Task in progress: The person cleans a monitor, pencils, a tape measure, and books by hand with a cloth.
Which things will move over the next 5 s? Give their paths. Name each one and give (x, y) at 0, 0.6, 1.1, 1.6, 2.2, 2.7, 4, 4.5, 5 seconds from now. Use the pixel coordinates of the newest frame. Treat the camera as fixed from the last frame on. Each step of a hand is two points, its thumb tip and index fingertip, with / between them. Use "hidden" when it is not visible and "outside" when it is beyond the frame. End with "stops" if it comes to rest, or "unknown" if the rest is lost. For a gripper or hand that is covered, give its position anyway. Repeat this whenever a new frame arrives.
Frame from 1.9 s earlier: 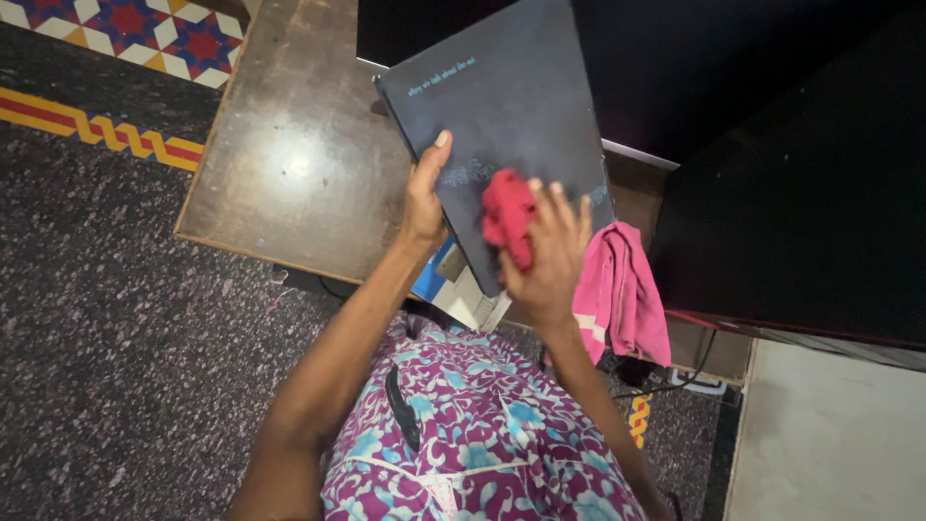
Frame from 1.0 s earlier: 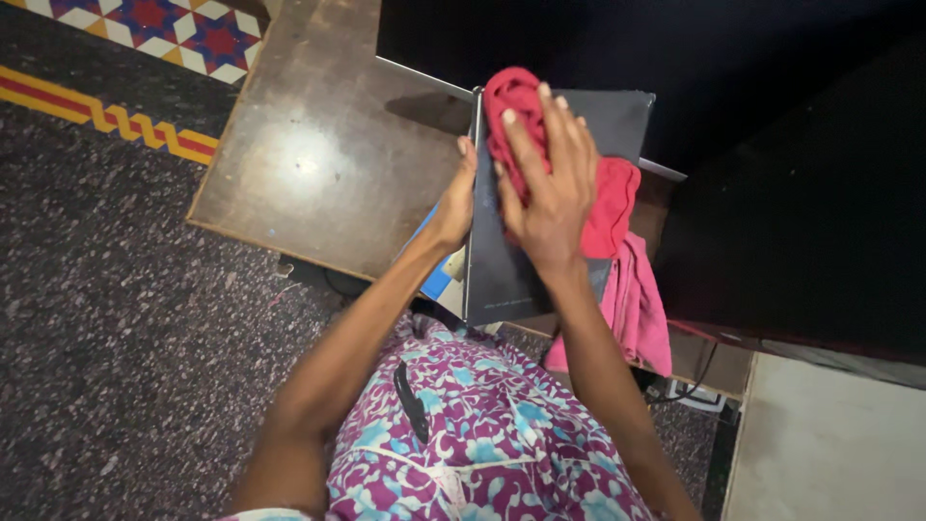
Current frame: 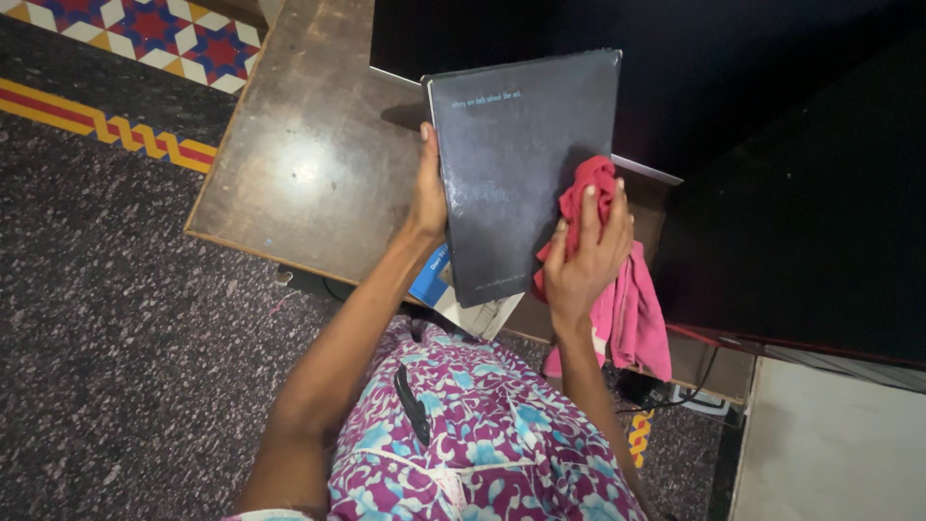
black hardcover notebook: (521, 174) (537, 200) (533, 214) (494, 162) (489, 155) (459, 141) (505, 195) (525, 207) (510, 194)
red cloth: (582, 210) (527, 215) (641, 124) (606, 189) (653, 196) (554, 232) (569, 148) (514, 154) (559, 135)
left hand: (424, 126)/(489, 119) (435, 157)/(491, 158) (483, 186)/(500, 187) (433, 148)/(467, 138) (427, 150)/(461, 140) (416, 148)/(436, 137) (448, 156)/(505, 158) (446, 162)/(489, 167) (427, 149)/(485, 153)
right hand: (557, 226)/(583, 189) (474, 211)/(468, 162) (617, 117)/(669, 78) (598, 185)/(625, 155) (640, 210)/(681, 205) (532, 248)/(559, 228) (540, 150)/(561, 105) (475, 180)/(504, 127) (528, 156)/(548, 104)

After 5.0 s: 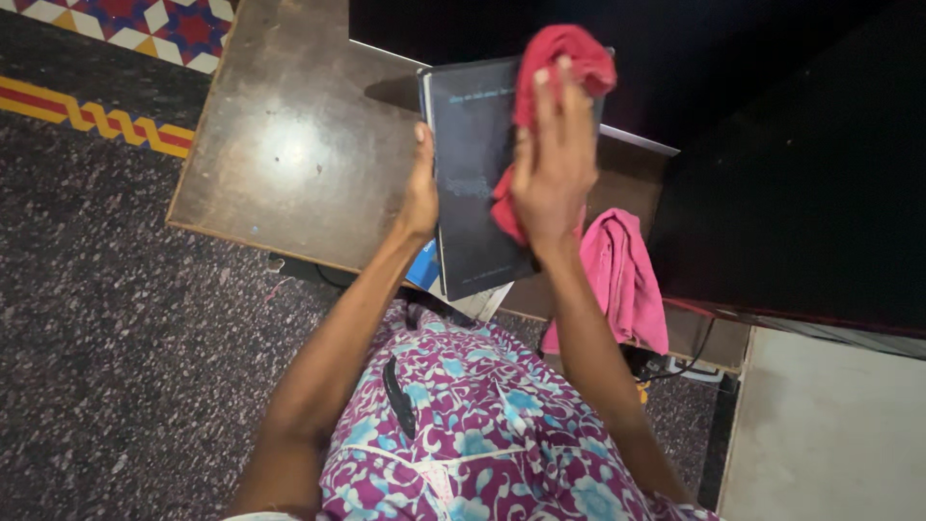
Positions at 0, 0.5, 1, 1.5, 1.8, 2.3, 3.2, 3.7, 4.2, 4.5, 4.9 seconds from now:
black hardcover notebook: (506, 174) (473, 154) (478, 184) (488, 180) (489, 180) (494, 191) (515, 216) (512, 219) (515, 217) (518, 214) (525, 214)
red cloth: (553, 109) (568, 218) (499, 231) (511, 228) (517, 222) (567, 229) (615, 244) (532, 242) (576, 231) (570, 248) (522, 240)
left hand: (417, 131)/(479, 131) (366, 111)/(431, 98) (477, 121)/(479, 130) (486, 138)/(470, 122) (486, 149)/(466, 127) (457, 158)/(439, 150) (463, 175)/(454, 140) (463, 171)/(460, 147) (452, 170)/(443, 143) (448, 163)/(441, 145) (454, 157)/(451, 145)
right hand: (522, 132)/(540, 76) (554, 175)/(558, 153) (493, 195)/(504, 168) (491, 183)/(498, 145) (498, 185)/(504, 147) (560, 190)/(560, 157) (627, 230)/(638, 212) (506, 199)/(523, 169) (570, 200)/(595, 179) (552, 242)/(564, 218) (489, 213)/(505, 178)

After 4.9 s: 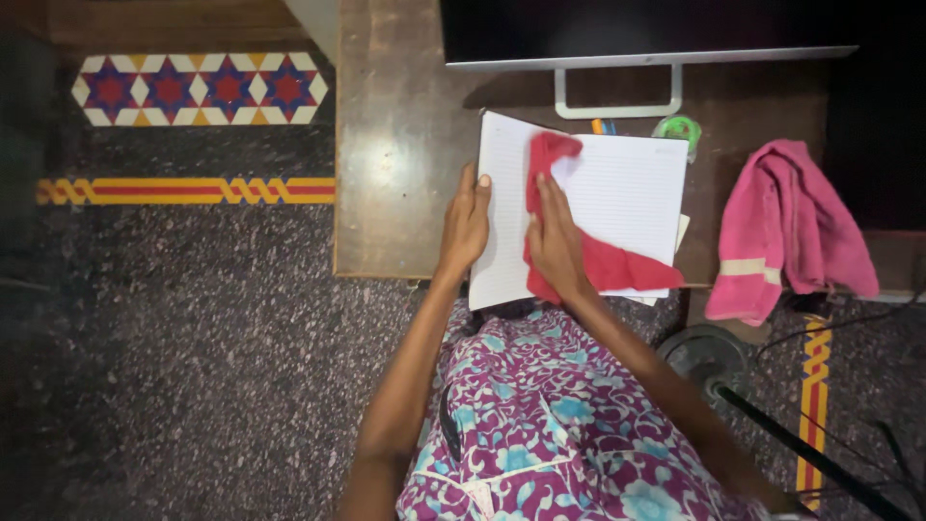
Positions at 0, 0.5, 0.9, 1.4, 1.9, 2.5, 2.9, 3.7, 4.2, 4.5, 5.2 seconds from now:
black hardcover notebook: (572, 214) (569, 217) (568, 213) (562, 214) (565, 223) (561, 218) (561, 214) (614, 228) (618, 221) (619, 219) (608, 202)
red cloth: (576, 239) (529, 197) (518, 221) (529, 265) (600, 237) (587, 181) (639, 150) (685, 194) (690, 204) (625, 322) (759, 258)
left hand: (481, 178)/(477, 162) (458, 175)/(475, 160) (449, 172)/(479, 161) (492, 196)/(480, 170) (485, 188)/(471, 165) (483, 187)/(468, 158) (478, 187)/(464, 165) (616, 230)/(588, 178) (573, 242)/(544, 227) (574, 225)/(547, 226) (555, 182)/(542, 176)
right hand: (535, 218)/(543, 178) (496, 178)/(489, 138) (481, 224)/(481, 198) (482, 298)/(486, 277) (610, 242)/(621, 206) (572, 207)/(570, 171) (630, 178)/(639, 149) (657, 254)/(674, 238) (660, 247)/(673, 242) (652, 247)/(668, 241) (794, 241)/(813, 228)

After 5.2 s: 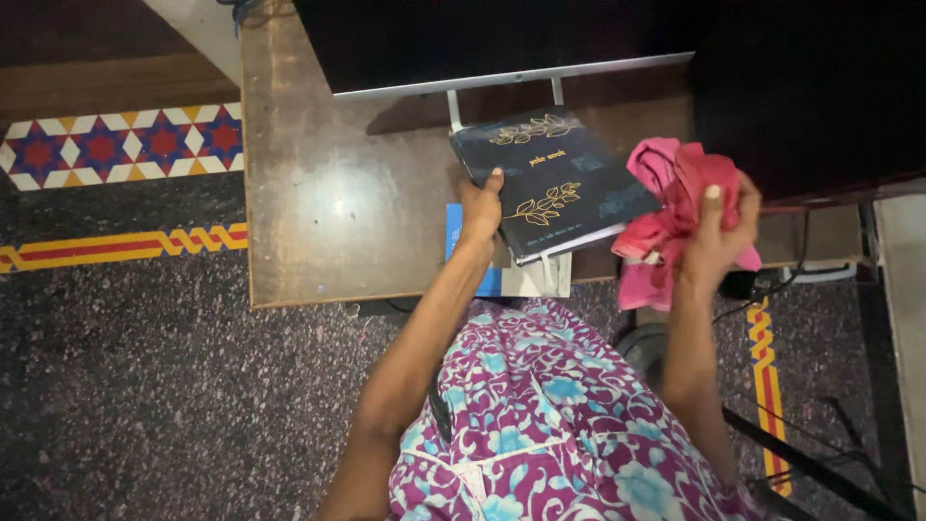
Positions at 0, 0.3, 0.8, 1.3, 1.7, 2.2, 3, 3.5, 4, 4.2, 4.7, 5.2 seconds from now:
black hardcover notebook: (550, 181) (555, 164) (573, 166) (562, 169) (553, 170) (547, 169) (536, 166) (532, 171) (533, 174) (529, 173) (535, 180) (560, 209)
red cloth: (683, 210) (796, 224) (575, 211) (552, 255) (620, 184) (540, 255) (550, 233) (525, 271) (615, 217) (654, 202) (631, 207) (696, 160)
left hand: (499, 166)/(489, 165) (494, 166)/(507, 171) (507, 183)/(524, 186) (498, 183)/(518, 185) (491, 184)/(512, 184) (485, 183)/(503, 182) (480, 184)/(495, 183) (474, 184)/(491, 188) (473, 182)/(487, 184) (471, 182)/(482, 181) (464, 177)/(473, 158) (508, 228)/(487, 173)
right hand: (707, 189)/(723, 177) (849, 252)/(902, 229) (528, 256)/(579, 222) (554, 269)/(545, 256) (617, 221)/(615, 193) (541, 280)/(538, 270) (560, 254)/(559, 235) (526, 297)/(513, 285) (611, 225)/(610, 213) (665, 203)/(675, 180) (618, 229)/(636, 191) (695, 151)/(745, 115)

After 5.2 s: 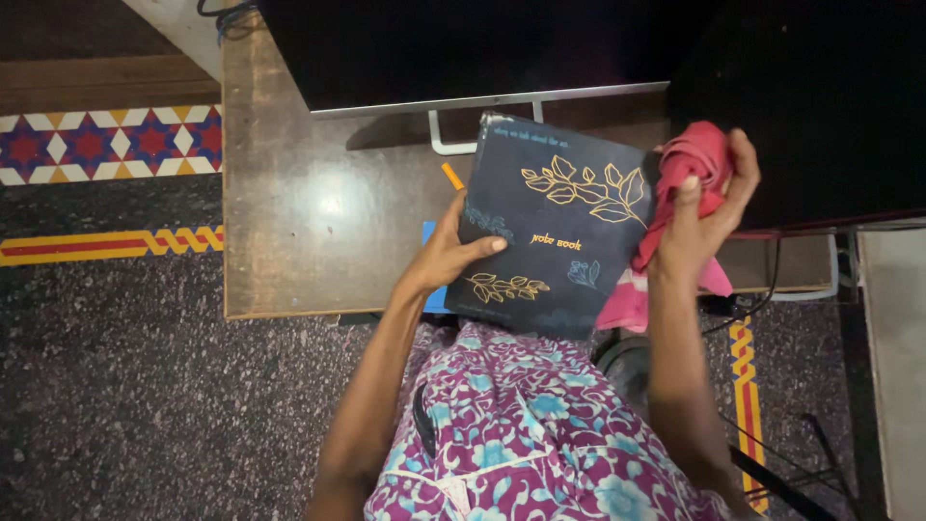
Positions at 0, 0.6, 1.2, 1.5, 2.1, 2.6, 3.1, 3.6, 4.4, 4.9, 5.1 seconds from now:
black hardcover notebook: (553, 224) (536, 225) (537, 234) (543, 237) (535, 230) (510, 202) (503, 205) (534, 224) (525, 213) (520, 210) (517, 211)
red cloth: (686, 181) (617, 164) (597, 198) (598, 186) (645, 175) (604, 193) (532, 250) (547, 170) (524, 246) (559, 183) (590, 165)
left hand: (502, 242)/(482, 188) (499, 248)/(496, 210) (498, 255)/(499, 217) (502, 262)/(496, 225) (486, 250)/(478, 219) (479, 227)/(463, 203) (458, 212)/(456, 195) (473, 214)/(474, 202) (441, 209)/(472, 196) (440, 206)/(459, 194) (439, 209)/(456, 196)
right hand: (684, 173)/(733, 139) (616, 193)/(620, 143) (594, 218)/(585, 198) (605, 206)/(583, 183) (667, 169)/(631, 152) (593, 186)/(617, 144) (502, 293)/(483, 264) (517, 193)/(508, 156) (468, 263)/(448, 224) (541, 215)/(520, 178) (569, 182)/(571, 143)

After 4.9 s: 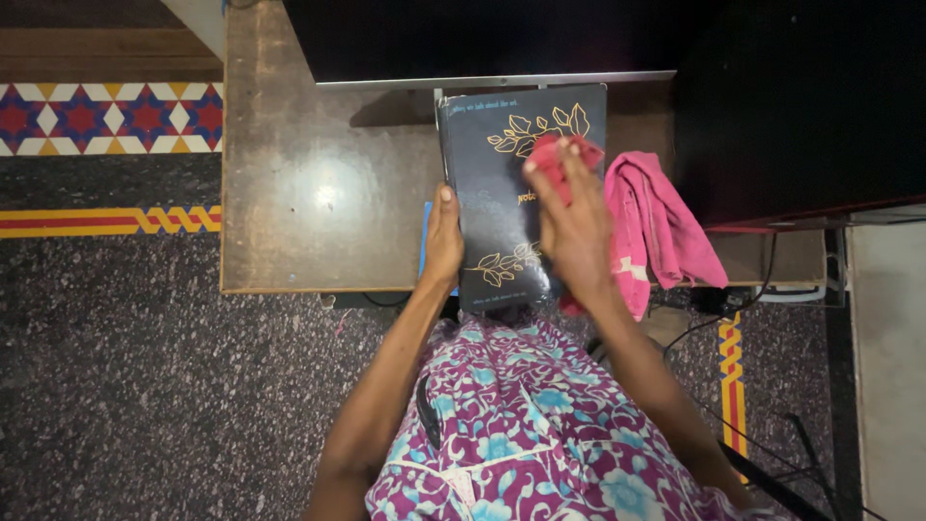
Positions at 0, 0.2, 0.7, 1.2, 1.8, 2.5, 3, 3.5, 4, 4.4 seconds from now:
black hardcover notebook: (524, 200) (520, 201) (498, 200) (492, 200) (481, 202) (462, 203) (458, 209) (462, 218) (473, 216) (492, 203)
red cloth: (567, 174) (599, 157) (595, 228) (573, 238) (544, 234) (514, 215) (510, 223) (575, 212) (527, 209) (563, 185)
left hand: (444, 191)/(463, 181) (443, 194)/(459, 184) (418, 196)/(429, 190) (468, 193)/(419, 179) (490, 198)/(434, 174) (482, 197)/(434, 145) (467, 206)/(413, 142) (390, 223)/(375, 173) (479, 210)/(456, 170) (452, 226)/(435, 213)
right hand: (547, 205)/(529, 166) (576, 173)/(581, 134) (581, 199)/(597, 153) (554, 210)/(576, 162) (526, 209)/(541, 163) (493, 218)/(507, 154) (489, 223)/(503, 158) (558, 204)/(572, 159) (501, 217)/(522, 153) (539, 195)/(556, 148)

